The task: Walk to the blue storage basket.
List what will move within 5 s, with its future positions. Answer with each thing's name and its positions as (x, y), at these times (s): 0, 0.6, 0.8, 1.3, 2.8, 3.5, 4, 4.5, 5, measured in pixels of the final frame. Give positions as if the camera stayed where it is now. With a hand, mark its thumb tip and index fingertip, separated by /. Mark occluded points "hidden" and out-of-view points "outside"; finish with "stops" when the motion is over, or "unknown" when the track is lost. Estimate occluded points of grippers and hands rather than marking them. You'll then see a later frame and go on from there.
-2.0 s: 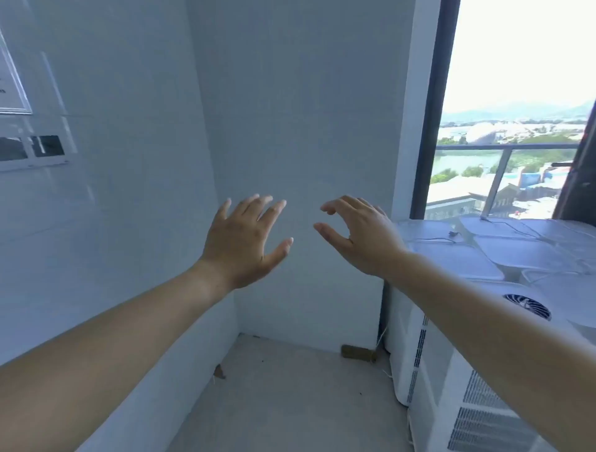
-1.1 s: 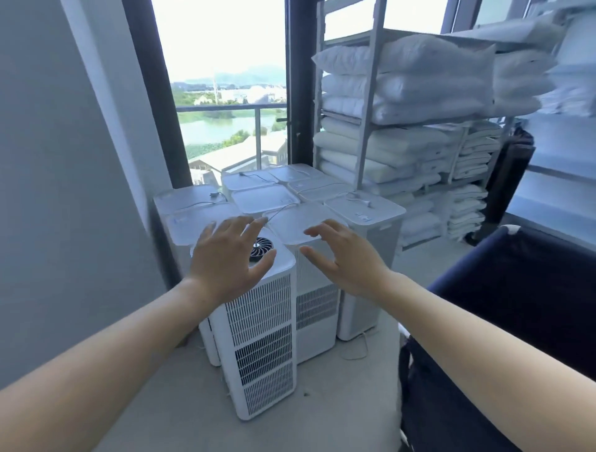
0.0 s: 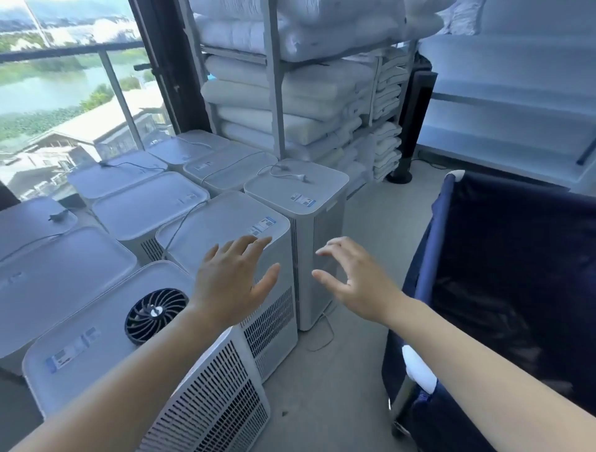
left hand: (278, 265)/(269, 239) (363, 213)/(363, 197) (387, 210)/(388, 199) (404, 188)/(409, 183) (463, 134)/(467, 133) (507, 116)/(515, 117) (553, 118)/(562, 120) outside outside
right hand: (314, 270)/(317, 252) (382, 209)/(386, 206) (396, 206)/(401, 203) (418, 182)/(423, 186) (469, 132)/(472, 138) (514, 122)/(518, 128) (560, 117)/(564, 125) outside outside

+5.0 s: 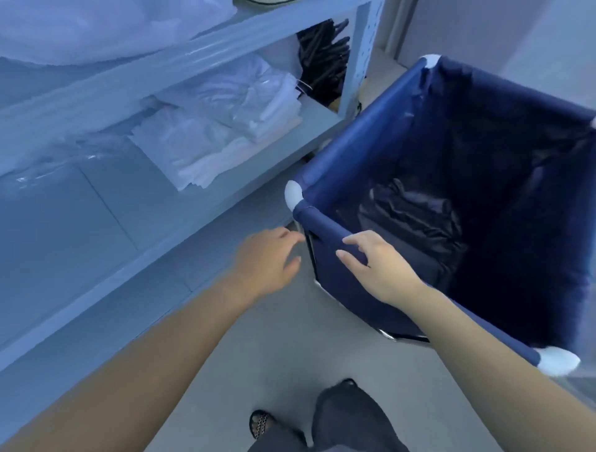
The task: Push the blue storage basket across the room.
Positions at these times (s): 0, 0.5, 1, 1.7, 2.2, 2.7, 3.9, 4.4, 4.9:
blue fabric storage basket on wheels: (442, 200) (442, 200) (519, 168) (479, 151) (424, 133) (399, 115) (490, 70) (518, 41) (537, 11)
left hand: (300, 251)/(304, 230) (361, 243)/(368, 225) (357, 268)/(365, 238) (339, 240)/(349, 230) (323, 220)/(334, 215) (316, 203)/(325, 199) (371, 160)/(368, 151) (404, 135)/(400, 130) (437, 107)/(436, 108)
right hand: (339, 251)/(343, 241) (417, 254)/(420, 246) (414, 276)/(412, 276) (408, 281)/(414, 281) (381, 264)/(390, 266) (364, 245)/(376, 251) (404, 183)/(413, 191) (439, 155)/(444, 160) (479, 133)/(487, 145)

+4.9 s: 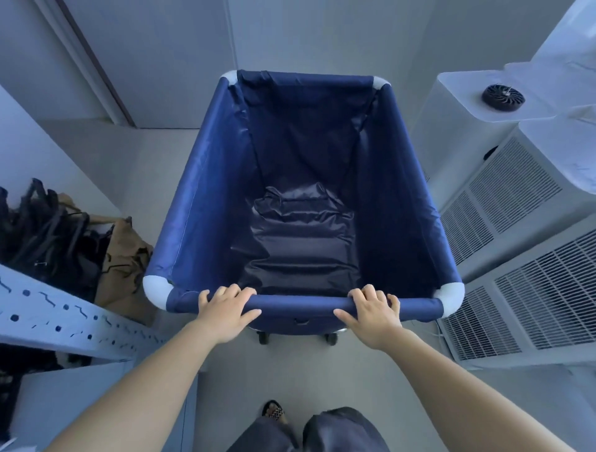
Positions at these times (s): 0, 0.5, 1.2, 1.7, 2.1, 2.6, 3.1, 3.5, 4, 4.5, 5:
blue fabric storage basket on wheels: (303, 200) (311, 154) (322, 109) (308, 75) (305, 62) (318, 66) (345, 75) (340, 73) (320, 56) (311, 43) (310, 34)
left hand: (258, 306)/(254, 293) (272, 239)/(264, 232) (294, 178)/(286, 179) (281, 135)/(275, 136) (281, 115)/(275, 117) (295, 123)/(288, 125) (340, 140)/(331, 141) (326, 136)/(317, 137) (297, 111)/(290, 112) (292, 93)/(286, 95) (293, 79)/(286, 81)
right hand: (337, 308)/(351, 300) (339, 238)/(347, 236) (352, 173)/(356, 173) (333, 132)/(337, 134) (329, 113)/(330, 113) (345, 121)/(344, 121) (387, 129)/(383, 128) (376, 126)/(372, 126) (345, 107)/(344, 107) (335, 90)/(335, 92) (334, 77)/(334, 79)

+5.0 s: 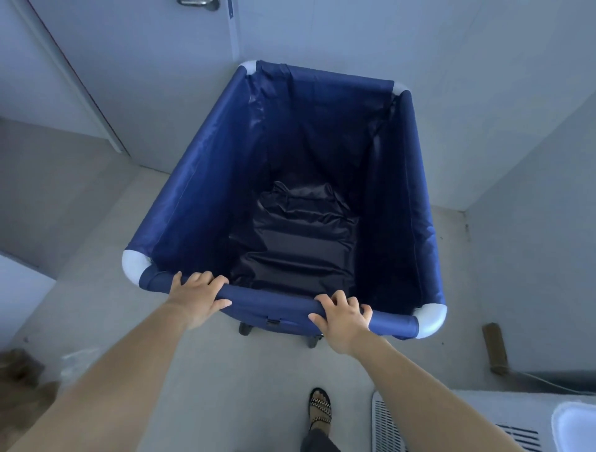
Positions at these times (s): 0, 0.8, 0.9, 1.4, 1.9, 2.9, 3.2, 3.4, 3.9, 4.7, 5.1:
blue fabric storage basket on wheels: (298, 200) (318, 218) (311, 237) (262, 383) outside outside outside (256, 411) (275, 310) (293, 355) outside
left hand: (227, 295)/(224, 282) (249, 314)/(239, 304) (235, 335)/(224, 325) outside outside outside outside outside outside/(171, 424) outside outside
right hand: (313, 311)/(319, 298) (332, 327)/(338, 310) (321, 351)/(328, 332) outside outside outside outside outside outside/(299, 438) outside outside

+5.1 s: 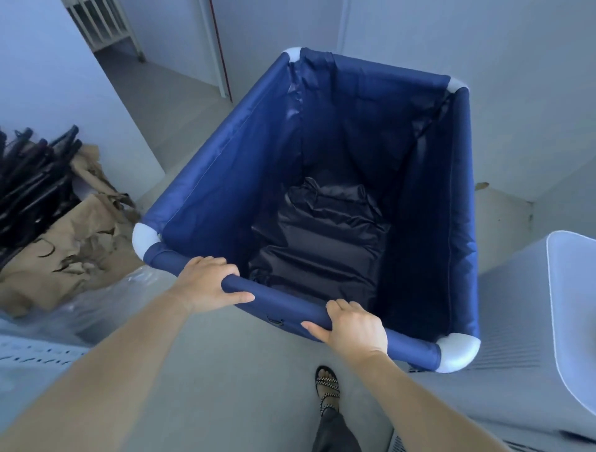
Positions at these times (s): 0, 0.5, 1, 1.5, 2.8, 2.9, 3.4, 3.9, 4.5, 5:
blue fabric storage basket on wheels: (331, 205) (299, 258) (315, 249) (328, 206) (344, 119) (340, 116) (334, 97) (342, 87) (363, 76) (361, 72)
left hand: (254, 292)/(236, 284) (221, 397)/(201, 385) (260, 389)/(237, 373) (275, 323)/(254, 318) (319, 205)/(311, 202) (318, 199)/(310, 197) (315, 175)/(306, 173) (328, 164)/(320, 162) (369, 149)/(358, 147) (382, 141)/(371, 141)
right hand: (304, 322)/(331, 317) (288, 422)/(318, 399) (332, 412)/(360, 396) (340, 348)/(364, 332) (374, 208)/(379, 196) (372, 200)/(377, 190) (364, 176)/(375, 167) (381, 163)/(379, 157) (414, 141)/(409, 139) (420, 134)/(415, 132)

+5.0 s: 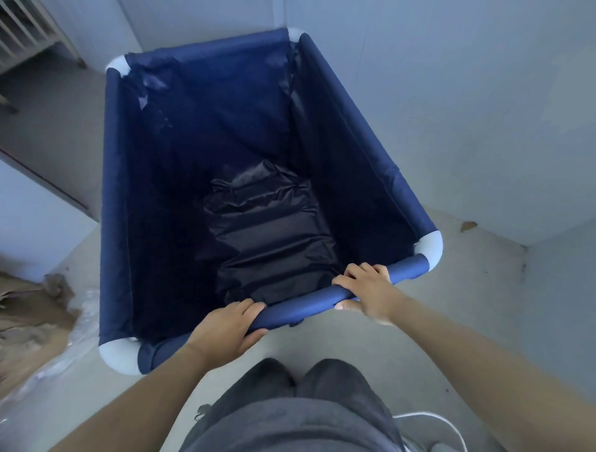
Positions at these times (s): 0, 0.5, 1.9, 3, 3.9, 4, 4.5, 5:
blue fabric storage basket on wheels: (247, 196) (264, 184) (379, 193) (465, 180) (494, 210) (498, 208) (515, 185) (527, 155)
left hand: (267, 327)/(264, 304) (293, 318)/(284, 300) (432, 297)/(415, 274) (527, 282)/(494, 277) (561, 320)/(522, 323) (567, 321)/(530, 325) (584, 286)/(553, 294) outside/(576, 242)
right hand: (333, 298)/(333, 282) (347, 304)/(336, 282) (475, 267)/(452, 251) (554, 220)/(522, 215) (577, 245)/(551, 240) (583, 245)/(556, 240) (590, 215)/(562, 214) (587, 168)/(560, 169)

